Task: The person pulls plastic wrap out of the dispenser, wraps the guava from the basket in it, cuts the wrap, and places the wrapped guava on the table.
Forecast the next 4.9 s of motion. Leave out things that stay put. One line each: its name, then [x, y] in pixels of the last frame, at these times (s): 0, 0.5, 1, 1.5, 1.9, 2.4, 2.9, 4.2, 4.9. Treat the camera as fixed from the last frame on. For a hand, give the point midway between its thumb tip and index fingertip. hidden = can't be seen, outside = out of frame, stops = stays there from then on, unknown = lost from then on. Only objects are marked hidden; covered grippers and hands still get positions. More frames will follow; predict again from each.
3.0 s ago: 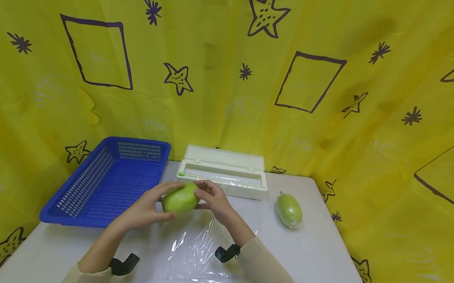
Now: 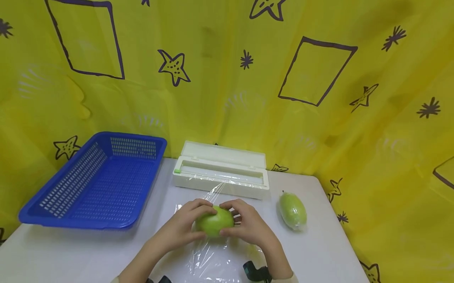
left hand: [213, 227] [213, 227] [214, 229] [215, 228] [216, 229] [219, 229] [218, 227] [191, 263] outside
right hand: [222, 220] [221, 222] [221, 222] [222, 224] [222, 225] [223, 224] [221, 224] [241, 246] outside

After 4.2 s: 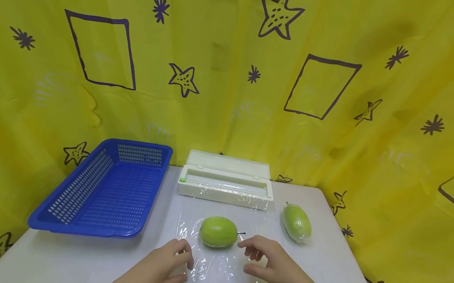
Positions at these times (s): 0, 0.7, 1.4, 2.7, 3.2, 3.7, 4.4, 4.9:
clear plastic wrap sheet: [218, 256] [217, 256] [219, 255] [227, 225] [228, 226] [230, 225] stops
left hand: [194, 271] outside outside [183, 221] [188, 216] [229, 216] [228, 214] [228, 219]
right hand: [244, 256] outside outside [264, 227] [258, 217] [255, 214] [260, 215] [256, 217]

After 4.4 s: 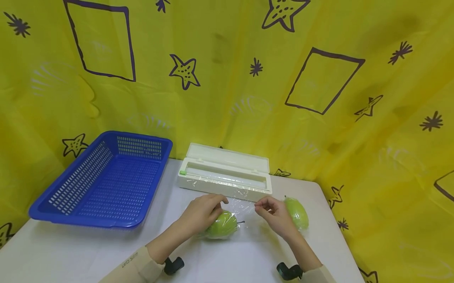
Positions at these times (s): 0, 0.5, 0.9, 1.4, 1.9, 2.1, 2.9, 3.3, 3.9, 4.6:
clear plastic wrap sheet: [231, 216] [232, 217] [232, 219] [230, 215] [228, 211] [228, 210] [223, 211] stops
left hand: [228, 207] [228, 212] [227, 213] [225, 212] [224, 214] [224, 215] [210, 245] [206, 229] [210, 217] [215, 212]
right hand: [259, 208] [255, 211] [257, 211] [246, 227] [229, 229] [228, 229] [224, 225] [224, 225] [224, 226] [221, 228]

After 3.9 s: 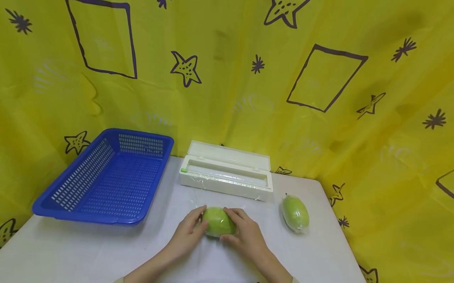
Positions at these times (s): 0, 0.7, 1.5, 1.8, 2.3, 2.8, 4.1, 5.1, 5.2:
left hand: [211, 214] [216, 210] [220, 205] [221, 207] [224, 211] [227, 215] [227, 215] [223, 207] [221, 214]
right hand: [225, 223] [222, 225] [221, 224] [220, 225] [225, 225] [231, 222] [236, 222] [227, 221] [229, 220]

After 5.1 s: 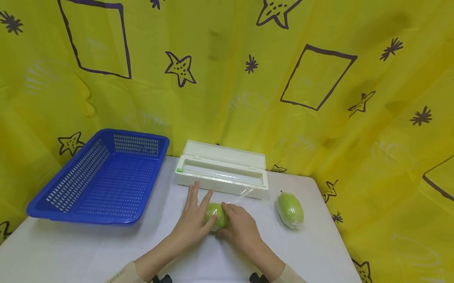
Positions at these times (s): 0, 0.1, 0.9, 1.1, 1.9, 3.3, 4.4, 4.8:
green guava: [215, 216] [215, 215] [217, 212] [216, 210] [217, 210] [214, 207] [213, 201] [213, 197]
clear plastic wrap sheet: [220, 199] [219, 198] [220, 194] [220, 194] [220, 194] [219, 192] [217, 190] [217, 188]
left hand: [219, 205] [217, 212] [215, 213] [209, 209] [205, 204] [217, 211] [216, 199] [216, 195]
right hand: [223, 219] [225, 218] [223, 215] [223, 213] [223, 213] [219, 209] [217, 201] [221, 201]

